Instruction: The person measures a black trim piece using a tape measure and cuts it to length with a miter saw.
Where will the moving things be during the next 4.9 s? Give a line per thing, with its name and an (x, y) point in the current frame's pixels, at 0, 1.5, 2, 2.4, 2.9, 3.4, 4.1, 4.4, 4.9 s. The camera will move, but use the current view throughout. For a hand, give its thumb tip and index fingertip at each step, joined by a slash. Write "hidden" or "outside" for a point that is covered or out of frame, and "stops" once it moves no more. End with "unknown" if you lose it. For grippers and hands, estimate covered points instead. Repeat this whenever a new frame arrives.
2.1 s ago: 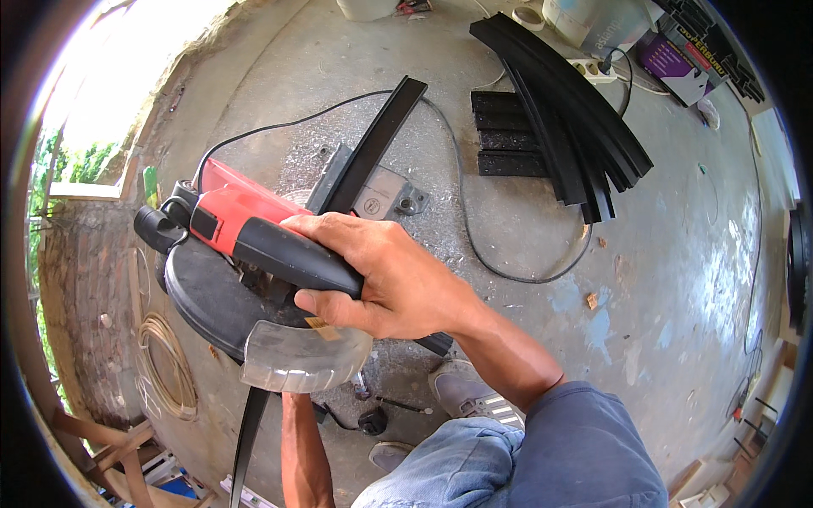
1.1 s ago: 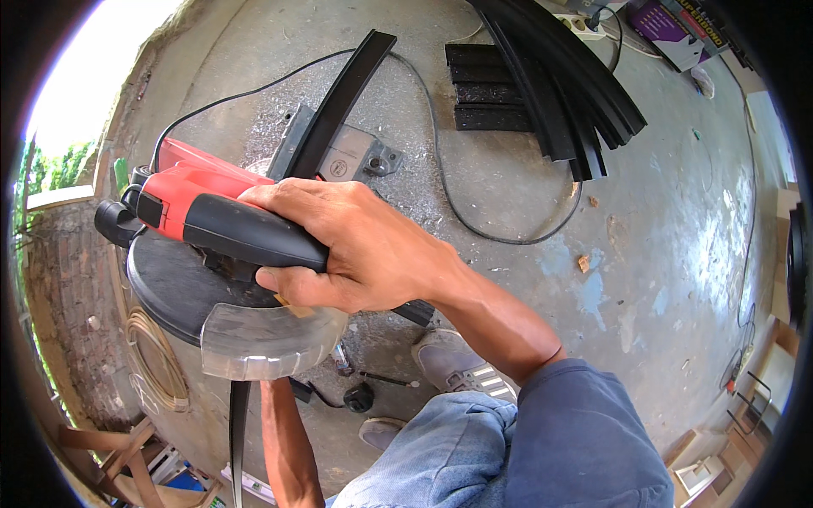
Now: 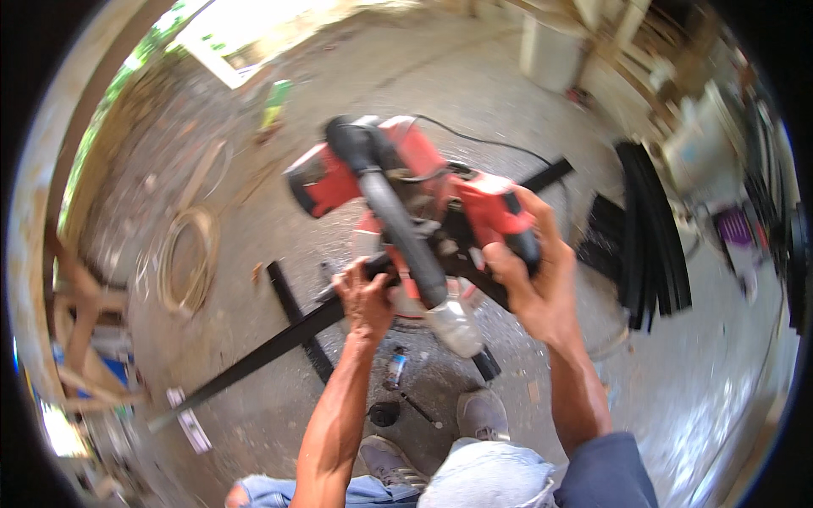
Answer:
red and black miter saw: (413, 235) (395, 224) stops
right hand: (498, 248)/(509, 212) (522, 152)/(494, 209) (516, 150)/(490, 211) (518, 152)/(491, 211) (520, 156)/(490, 208) (518, 160)/(489, 214) (519, 163)/(494, 223) stops

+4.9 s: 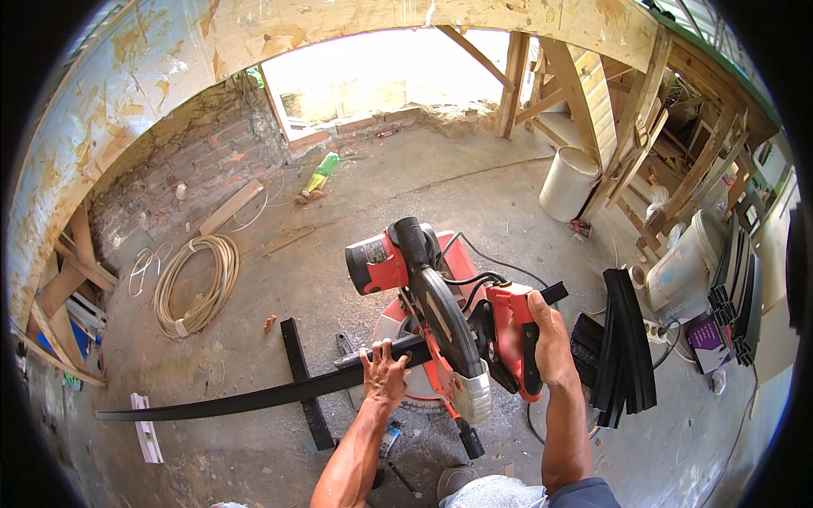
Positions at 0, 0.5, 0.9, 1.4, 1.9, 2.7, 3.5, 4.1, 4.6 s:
right hand: (541, 289)/(512, 327) (540, 290)/(512, 329) (540, 291)/(511, 329) (539, 293)/(511, 328) (539, 294)/(512, 332) (542, 299)/(509, 334) (541, 306)/(509, 341) stops

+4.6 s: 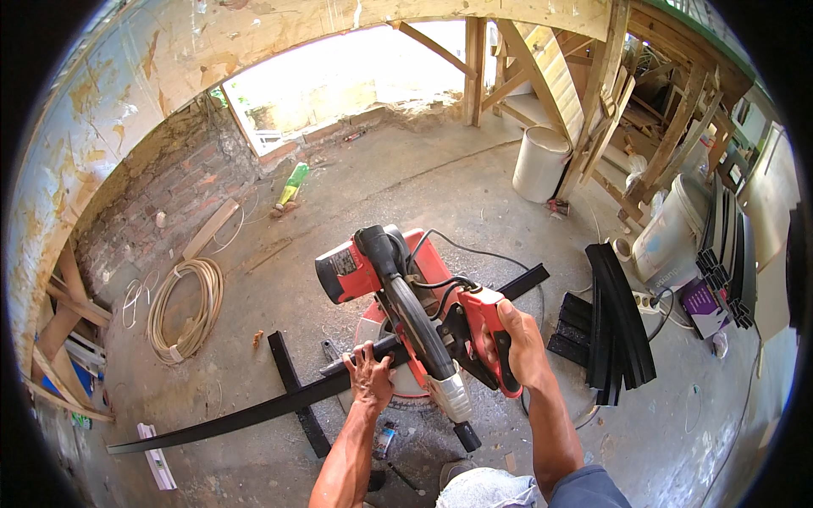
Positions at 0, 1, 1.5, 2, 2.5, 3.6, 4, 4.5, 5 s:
right hand: (509, 299)/(487, 331) (511, 306)/(489, 336) (508, 306)/(489, 337) (510, 312)/(490, 342) (510, 312)/(490, 340) (508, 317)/(488, 343) stops

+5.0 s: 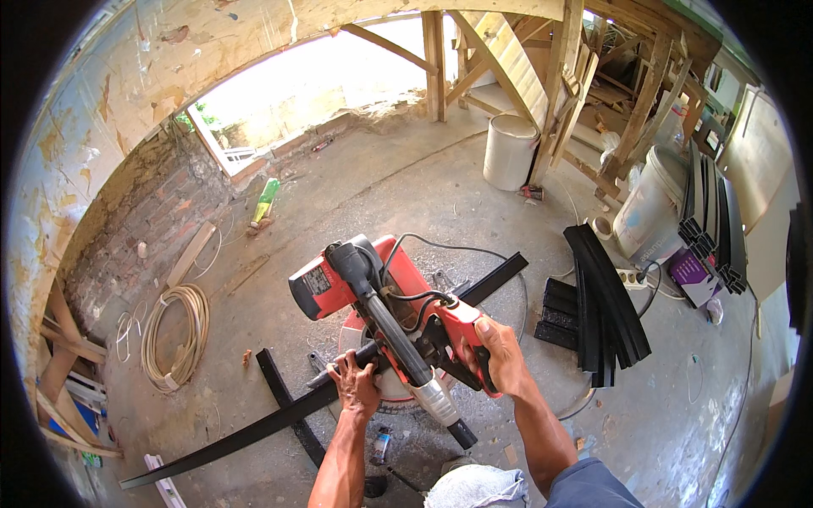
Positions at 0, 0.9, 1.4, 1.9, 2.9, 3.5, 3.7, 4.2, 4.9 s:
red and black miter saw: (394, 329) (394, 329) (393, 329) (391, 326) (385, 273) stops
short black trim piece: (288, 408) (288, 408) (288, 408) (288, 408) (288, 408) (287, 398) (241, 361) (125, 362) (284, 471)
black and yellow tape measure: (375, 486) (375, 486) (375, 486) (375, 486) (375, 486) (370, 485) (370, 488) (354, 480) (317, 454)
left hand: (375, 383)/(375, 362) (376, 382)/(373, 362) (376, 382)/(373, 362) (372, 380)/(373, 361) (314, 391)/(307, 380) (277, 371)/(260, 375) (240, 341)/(220, 342) (113, 358)/(100, 360) (291, 450)/(292, 442)
right hand: (483, 318)/(465, 342) (484, 325)/(466, 344) (485, 327)/(468, 349) (480, 315)/(467, 340) (461, 196)/(441, 201) (400, 503)/(374, 483) (391, 499)/(368, 478) (362, 493)/(352, 471) (317, 476)/(313, 441)

